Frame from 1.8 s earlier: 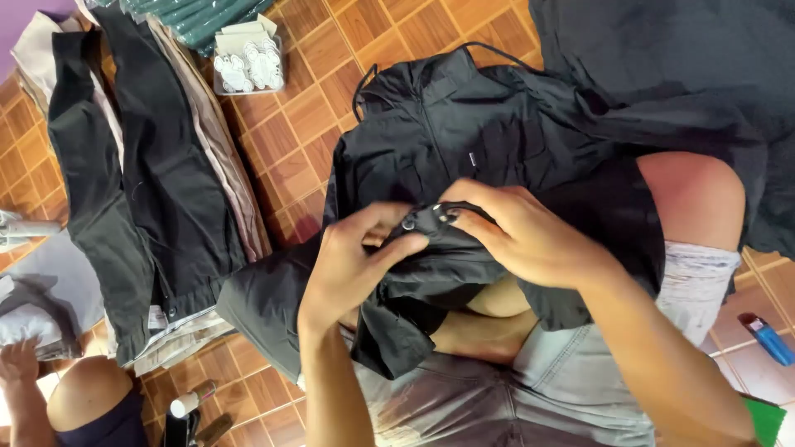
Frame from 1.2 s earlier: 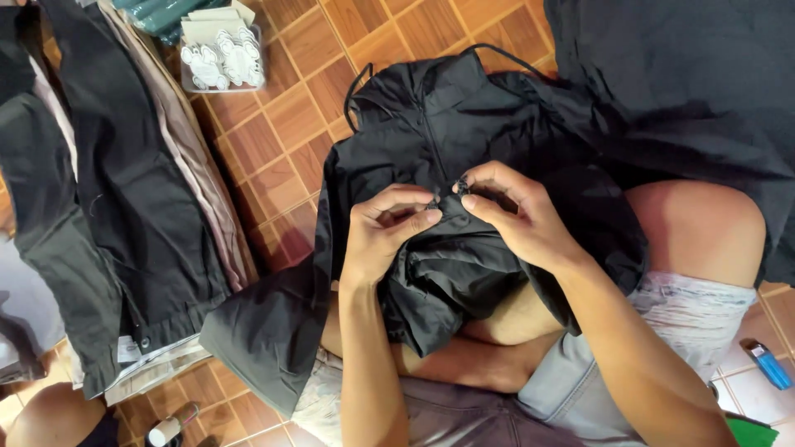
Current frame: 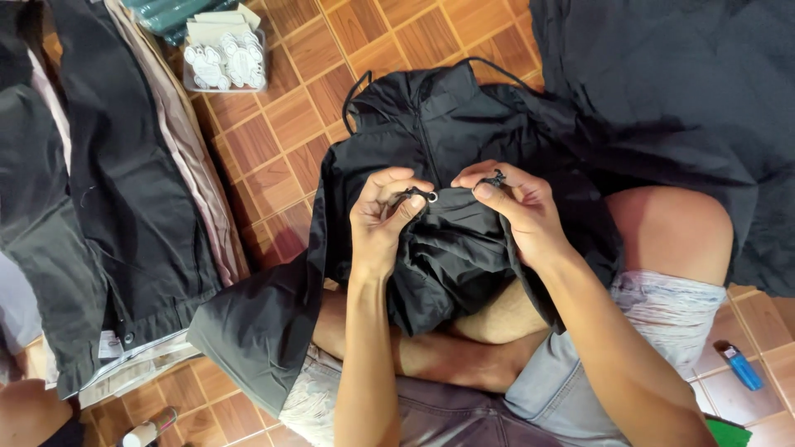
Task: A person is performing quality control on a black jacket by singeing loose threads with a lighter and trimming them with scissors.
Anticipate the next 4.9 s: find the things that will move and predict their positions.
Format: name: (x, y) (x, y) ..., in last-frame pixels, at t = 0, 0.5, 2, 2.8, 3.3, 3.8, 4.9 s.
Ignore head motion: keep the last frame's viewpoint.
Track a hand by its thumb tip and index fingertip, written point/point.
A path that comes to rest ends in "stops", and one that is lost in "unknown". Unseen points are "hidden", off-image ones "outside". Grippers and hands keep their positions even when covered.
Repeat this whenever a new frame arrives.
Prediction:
blue lighter: (739, 365) (739, 365) (739, 365) (739, 365) (739, 365) (748, 374) (516, 252)
left hand: (423, 198)/(410, 173) (422, 200)/(413, 168) (467, 228)/(451, 203) (464, 216)/(453, 199) (456, 208)/(453, 195) (461, 219)/(465, 204) (472, 235)/(472, 223)
right hand: (474, 189)/(461, 182) (485, 192)/(474, 188) (467, 201)/(472, 195) (500, 174)/(500, 158) outside (738, 364)/(755, 359) (477, 238)/(477, 207)

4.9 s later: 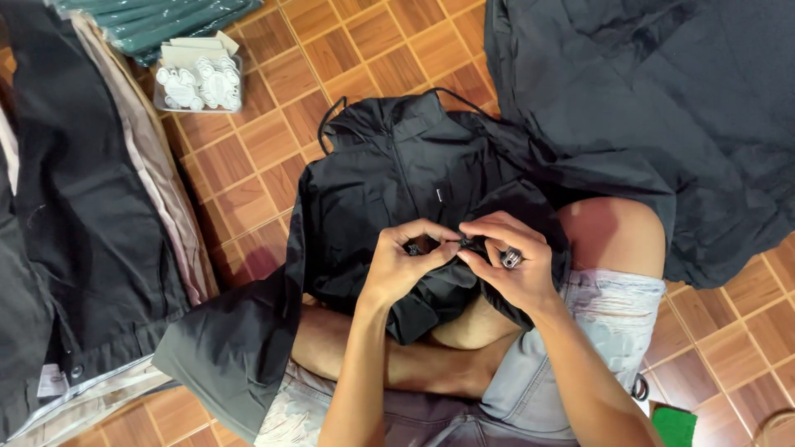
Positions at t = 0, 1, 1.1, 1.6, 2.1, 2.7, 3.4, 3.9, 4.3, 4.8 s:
blue lighter: (509, 258) (521, 255) (521, 256) (527, 243) (527, 252) stops
left hand: (455, 248)/(454, 237) (461, 247)/(460, 237) (462, 248)/(461, 238) (458, 245)/(457, 235) (458, 239)/(462, 236) (455, 229)/(464, 234) (462, 237)/(464, 230) (464, 244)/(464, 234) (462, 245)/(462, 236) (468, 241)/(468, 236)
right hand: (461, 250)/(462, 221) (466, 245)/(471, 232) (467, 245)/(471, 233) (490, 238)/(488, 212) (477, 243)/(478, 218) (476, 240)/(476, 224) (471, 239)/(473, 226) (476, 234)/(479, 228) stops

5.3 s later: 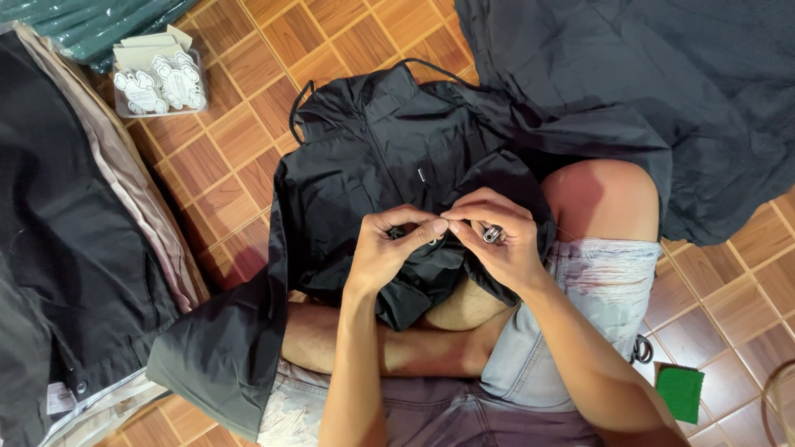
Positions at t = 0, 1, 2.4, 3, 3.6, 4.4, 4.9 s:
blue lighter: (491, 233) (667, 311) hidden hidden hidden hidden (677, 315)
black-handled scissors: (641, 349) (641, 349) (659, 304) (483, 242) (473, 242) (481, 238) (463, 198)
left hand: (444, 226)/(445, 222) (422, 222)/(421, 215) (431, 219)/(432, 216) (431, 223)/(434, 217) (437, 232)/(438, 228) (434, 225)/(436, 222) (437, 215)/(440, 206)
right hand: (445, 219)/(444, 212) (685, 314)/(687, 293) (662, 326)/(670, 280) (489, 273)/(476, 242) (491, 273)/(468, 240) (498, 272)/(473, 236) (449, 227)/(461, 184)

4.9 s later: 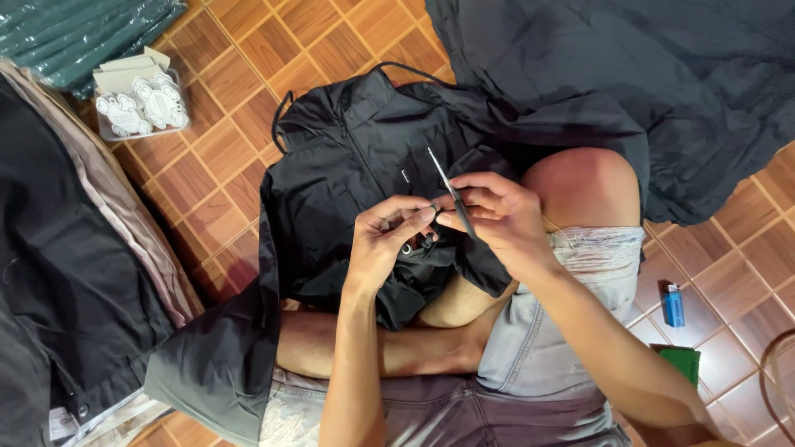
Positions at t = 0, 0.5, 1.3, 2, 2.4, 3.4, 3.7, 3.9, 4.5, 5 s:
black hooded jacket: (386, 199) (388, 199) (426, 188) (419, 185) (410, 189) (400, 192) (398, 195) (398, 196) (400, 196) (394, 194)
blue lighter: (672, 303) (672, 303) (672, 303) (672, 303) (672, 303) (677, 292) (663, 306) (685, 289) (479, 230) (476, 229)
black-handled scissors: (453, 196) (477, 193) outside (774, 320) (730, 326) (722, 339) stops
small black cord knot: (437, 209) (456, 210) (785, 288) (730, 273) stops
left hand: (429, 214)/(432, 205) (429, 215)/(432, 197) (445, 262)/(439, 219) (439, 240)/(432, 214) (446, 232)/(441, 213) (442, 228)/(440, 211) (444, 229)/(438, 214) (446, 229)/(439, 220) (444, 218)/(448, 215) (442, 218)/(449, 213)
right hand: (441, 225)/(451, 182) (457, 222)/(472, 184) (766, 304)/(787, 298) (738, 323)/(758, 328) (701, 335)/(730, 331) (665, 283)/(678, 271) (668, 303)/(678, 294) (676, 292)/(697, 281) (473, 210)/(464, 234) (473, 208)/(454, 230)

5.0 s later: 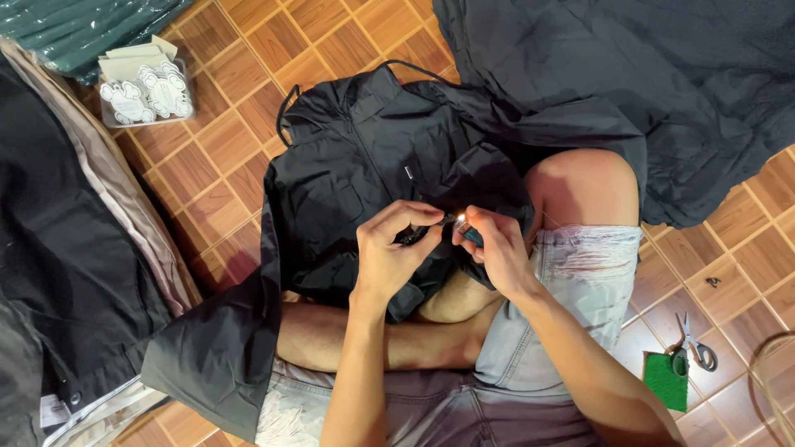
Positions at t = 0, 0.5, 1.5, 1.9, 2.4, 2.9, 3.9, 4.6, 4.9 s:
blue lighter: (470, 232) (469, 233) (466, 231) (466, 231) (465, 233) (465, 234) (500, 215) (481, 228) (466, 233)
left hand: (436, 220)/(443, 215) (436, 221)/(441, 216) (452, 230)/(442, 217) (449, 226)/(445, 217) (442, 221)/(443, 214) (441, 221)/(442, 216) (436, 225)/(436, 219) (443, 230)/(440, 221) (444, 227)/(438, 219)
right hand: (467, 211)/(448, 233) (469, 207)/(450, 236) (471, 212)/(454, 233) (469, 212)/(454, 233) (465, 211)/(448, 238) (466, 211)/(447, 237) (493, 211)/(506, 193) (472, 239)/(502, 244) (457, 239)/(481, 246)

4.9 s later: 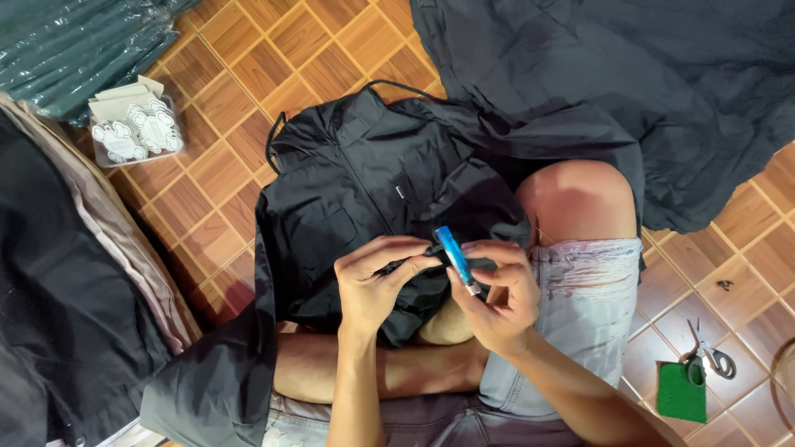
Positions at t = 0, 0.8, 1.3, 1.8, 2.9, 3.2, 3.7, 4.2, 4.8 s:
blue lighter: (457, 260) (458, 262) (480, 250) (455, 262) (481, 248) (471, 259) (463, 267) (463, 270) (485, 254)
right hand: (446, 267)/(472, 274) (449, 268)/(471, 277) (469, 256)/(496, 266) (446, 267)/(466, 277) (462, 250)/(452, 240) (474, 238)/(454, 265) (466, 248)/(446, 275) (467, 250)/(447, 280) (481, 258)/(504, 258)

